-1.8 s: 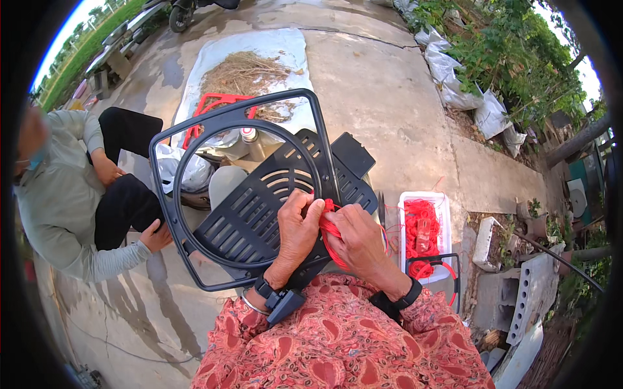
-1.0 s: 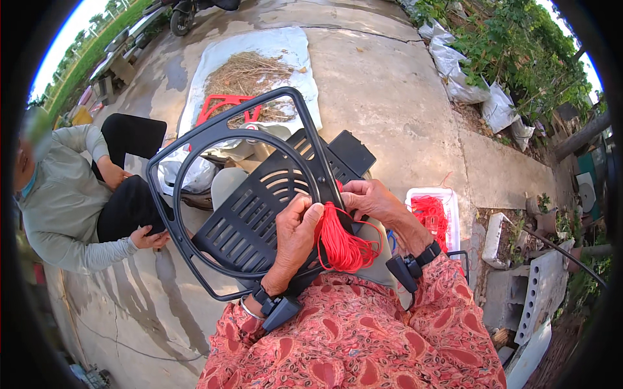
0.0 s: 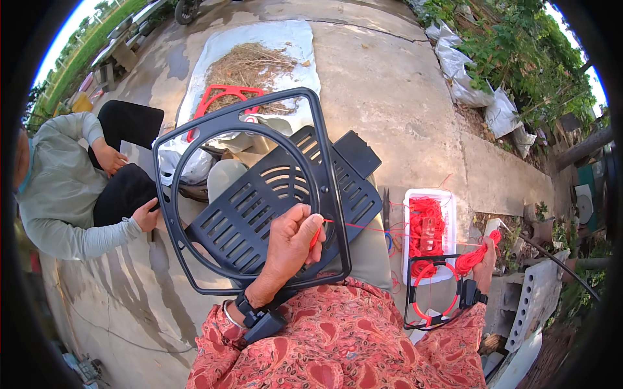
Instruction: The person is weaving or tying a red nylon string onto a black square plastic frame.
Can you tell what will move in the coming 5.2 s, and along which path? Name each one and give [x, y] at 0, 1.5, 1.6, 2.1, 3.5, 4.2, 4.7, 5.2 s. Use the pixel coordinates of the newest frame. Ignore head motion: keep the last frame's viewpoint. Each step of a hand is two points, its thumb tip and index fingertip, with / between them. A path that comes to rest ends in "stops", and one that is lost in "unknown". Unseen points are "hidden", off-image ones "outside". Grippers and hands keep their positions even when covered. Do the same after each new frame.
black square plastic frame: [251, 198] [277, 201] [280, 202] [283, 206] [280, 209] [284, 217] stops
red nylon string bundle: [476, 255] [385, 245] [383, 232] [372, 228] [381, 238] [382, 250] [377, 230] [379, 225]
left hand: [315, 212]/[315, 228] [337, 218]/[336, 225] [340, 224]/[339, 231] [340, 241]/[342, 251] [339, 241]/[345, 255] stops
right hand: [489, 238]/[489, 241] [379, 220]/[378, 213] [372, 209]/[372, 204] [354, 219]/[359, 210] [368, 223]/[369, 221] [371, 234]/[371, 231] [369, 204]/[369, 210] [371, 198]/[373, 204]

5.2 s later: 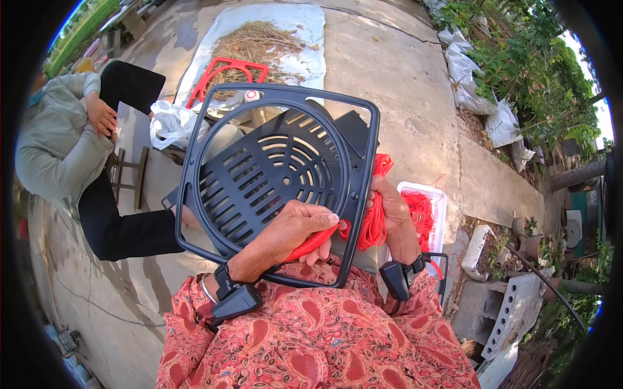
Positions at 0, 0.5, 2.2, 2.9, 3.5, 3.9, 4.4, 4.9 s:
black square plastic frame: [276, 183] [260, 180] [260, 173] [254, 165] [248, 158] stops
red nylon string bundle: [373, 206] [382, 223] [316, 180] [506, 260] [484, 264] [469, 268] [399, 245] [343, 234]
left hand: [334, 213]/[338, 236] [322, 204]/[329, 220] [329, 200]/[330, 220] [328, 189]/[330, 202] [321, 170]/[320, 176] [316, 169]/[321, 178] [319, 170]/[320, 186] [322, 174]/[315, 182]
right hand: [368, 178]/[370, 185] [376, 200]/[376, 196] [300, 180]/[312, 162] [539, 227]/[521, 220] [507, 251]/[499, 245] [491, 250]/[482, 254] [415, 239]/[411, 225] [333, 230]/[347, 219]

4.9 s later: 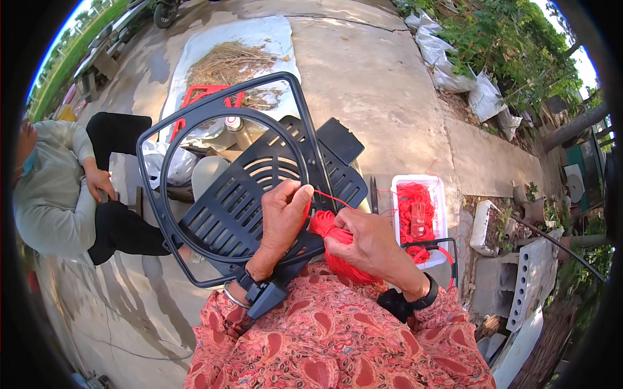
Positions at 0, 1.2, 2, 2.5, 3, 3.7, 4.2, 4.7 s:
black square plastic frame: [238, 183] [232, 199] [244, 205] [261, 199] [270, 209] [264, 204] stops
red nylon string bundle: [341, 243] [327, 226] [429, 200] [445, 231] [430, 234] [360, 258] [367, 212] [364, 204]
left hand: [310, 189]/[305, 198] [302, 194]/[297, 208] [306, 207]/[307, 224] [314, 231]/[312, 249] [318, 229]/[321, 255] [321, 236]/[321, 248] [325, 232]/[330, 245] [308, 220]/[319, 227]
right hand: [330, 241]/[342, 229] [324, 180]/[332, 197] [455, 163]/[446, 170] [460, 205]/[455, 208] [434, 205]/[428, 206] [346, 250]/[340, 241] [364, 176]/[354, 175] [367, 164]/[359, 172]

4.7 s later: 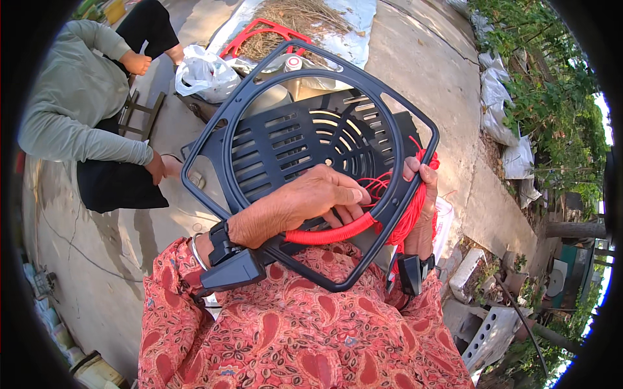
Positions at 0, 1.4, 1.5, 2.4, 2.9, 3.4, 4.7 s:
black square plastic frame: [311, 159] [319, 143] [319, 142] [307, 131] [317, 131] [309, 120] [295, 131]
red nylon string bundle: [409, 199] [406, 184] [406, 186] [400, 191] [401, 184] [410, 186] [400, 194]
left hand: [360, 190]/[362, 203] [370, 202]/[367, 220] [368, 202]/[363, 220] [377, 181]/[381, 187] [381, 188]/[383, 187] [372, 190]/[376, 189] [359, 193]/[365, 189]
right hand: [428, 164]/[417, 167] [419, 153]/[417, 157] [418, 154]/[415, 156] [403, 168]/[398, 160] [416, 152]/[408, 146] [427, 164]/[413, 152] [407, 166]/[406, 155]

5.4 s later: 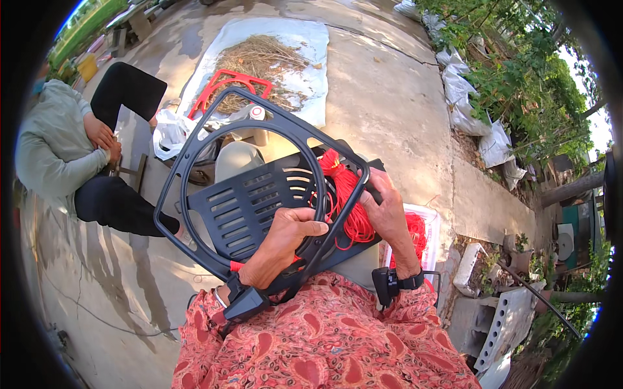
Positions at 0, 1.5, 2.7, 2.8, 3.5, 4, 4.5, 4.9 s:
black square plastic frame: [258, 193] [254, 193] [274, 202] [277, 200] [289, 193] [289, 184] [274, 186] [272, 187]
red nylon string bundle: [348, 196] [337, 182] [377, 119] [365, 103] [270, 119] [301, 162] [308, 158] [321, 165]
left hand: [325, 228]/[331, 222] [322, 223]/[326, 219] [341, 228]/[343, 230] [344, 229]/[346, 231] [353, 225]/[335, 235] [355, 231]/[338, 240] [339, 221]/[325, 232] [338, 217]/[323, 229]
right hand: [355, 191]/[365, 169] [339, 184]/[348, 165] unknown

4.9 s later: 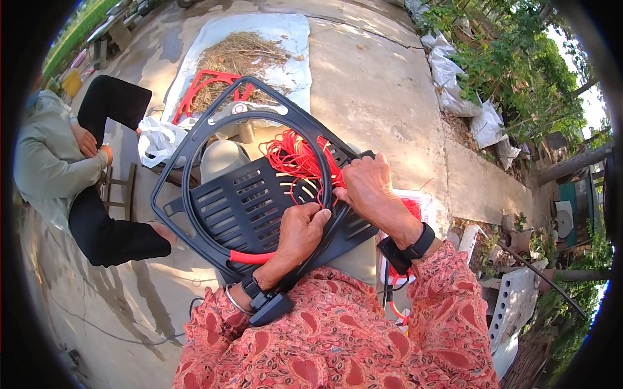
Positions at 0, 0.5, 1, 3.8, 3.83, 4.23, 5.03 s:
red nylon string bundle: [306, 160] [303, 163] [327, 178] [296, 180] [298, 180] [301, 181] [366, 193]
right hand: [341, 190]/[352, 180] [334, 195]/[352, 189] [360, 209]/[372, 204] [344, 186]/[350, 176] [341, 195]/[348, 183] [342, 207]/[346, 191] [394, 185]/[389, 174]

